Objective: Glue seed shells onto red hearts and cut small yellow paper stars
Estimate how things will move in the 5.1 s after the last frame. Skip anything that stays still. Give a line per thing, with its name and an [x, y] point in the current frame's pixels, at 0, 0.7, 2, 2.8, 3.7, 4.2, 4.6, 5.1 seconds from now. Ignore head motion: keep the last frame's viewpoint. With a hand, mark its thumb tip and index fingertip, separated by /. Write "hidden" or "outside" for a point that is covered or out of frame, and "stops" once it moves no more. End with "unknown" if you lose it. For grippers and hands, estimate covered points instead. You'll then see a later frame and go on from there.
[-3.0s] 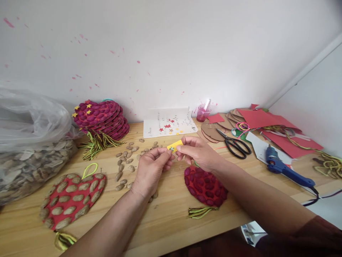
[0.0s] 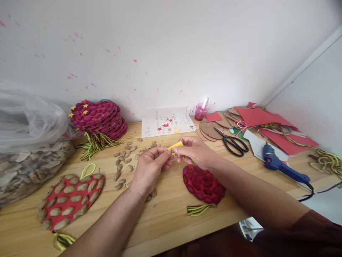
yellow paper strip: [175, 146] [175, 145] [174, 144] [170, 141] [177, 148] [178, 149] [177, 150] [175, 153]
small green star template: hidden hidden [170, 146] [166, 144] [174, 149] [175, 150] stops
black scissors: [232, 143] [232, 143] [229, 145] [200, 202] [192, 188] [193, 186] [194, 185] [196, 183]
left hand: [174, 151]/[171, 154] [173, 149]/[170, 154] [172, 148]/[168, 151] [167, 145]/[168, 147] [173, 152]/[175, 153] stops
right hand: [172, 150]/[178, 152] [173, 147]/[179, 150] [233, 140]/[229, 147] [203, 192]/[196, 199] [181, 189]/[201, 194] [182, 182]/[196, 192] unknown

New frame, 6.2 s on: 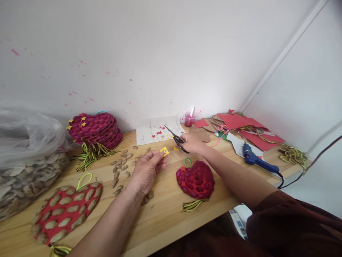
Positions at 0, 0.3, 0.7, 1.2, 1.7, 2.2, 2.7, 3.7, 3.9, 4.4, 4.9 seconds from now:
yellow paper strip: [165, 151] [165, 151] [163, 150] [166, 152] [169, 152] [168, 154] [169, 157] [171, 163] [171, 164] [153, 143] [146, 140]
small green star template: [165, 151] [165, 151] [163, 151] [166, 152] [169, 154] [169, 156] [169, 158] [171, 164] [171, 164] [154, 143] [147, 141]
black scissors: [177, 139] [184, 127] [180, 135] [174, 145] [177, 144] [176, 146] [175, 147] [174, 152] [174, 153] [178, 151] [174, 163]
small yellow paper square: [176, 148] [183, 134] stops
left hand: [166, 152]/[164, 154] [166, 152]/[164, 154] [165, 150]/[162, 153] [168, 154]/[165, 159] [169, 155]/[167, 156] [170, 155]/[167, 160] [168, 157]/[167, 161] [171, 165]/[169, 165] [171, 166]/[169, 166] [153, 143]/[152, 148] [148, 141]/[146, 145]
right hand: [176, 146]/[179, 146] [183, 134]/[187, 137] [173, 142]/[178, 144] [167, 157]/[171, 154] [169, 156]/[174, 153] [170, 159]/[173, 156] [170, 161]/[173, 156] [172, 167]/[175, 163] [171, 167]/[175, 164] [169, 157]/[180, 163] [166, 171]/[179, 170]

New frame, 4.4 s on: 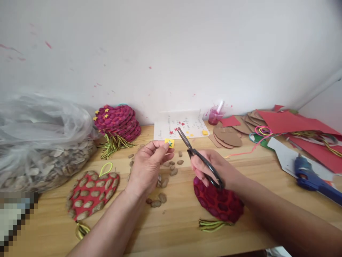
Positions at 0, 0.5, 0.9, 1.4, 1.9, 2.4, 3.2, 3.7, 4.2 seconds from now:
yellow paper strip: [169, 143] [162, 140] [162, 143] [161, 144] stops
small green star template: [170, 144] [163, 141] [164, 144] stops
black scissors: [199, 158] [193, 171] [189, 173] [186, 174] stops
left hand: [170, 145]/[168, 149] [163, 141]/[161, 145] [162, 144]/[162, 148] [161, 145]/[161, 148] stops
right hand: [187, 164]/[200, 172] [182, 179]/[199, 181] [177, 180]/[193, 183] [175, 182]/[192, 185] stops

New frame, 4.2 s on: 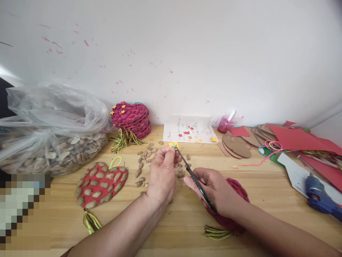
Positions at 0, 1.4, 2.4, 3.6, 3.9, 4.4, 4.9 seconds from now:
yellow paper strip: [173, 146] [173, 146] [187, 156] [189, 166] stops
small green star template: [175, 147] [175, 147] [187, 158] [189, 168] stops
black scissors: [195, 178] [194, 178] [222, 174] [225, 182] stops
left hand: [174, 147]/[174, 151] [174, 147]/[174, 151] [192, 157]/[183, 159] [193, 167]/[186, 168] [192, 167]/[186, 169] stops
right hand: [184, 183]/[199, 190] [185, 183]/[197, 189] [217, 180]/[232, 179] [220, 193]/[234, 186] [220, 193]/[235, 186] stops

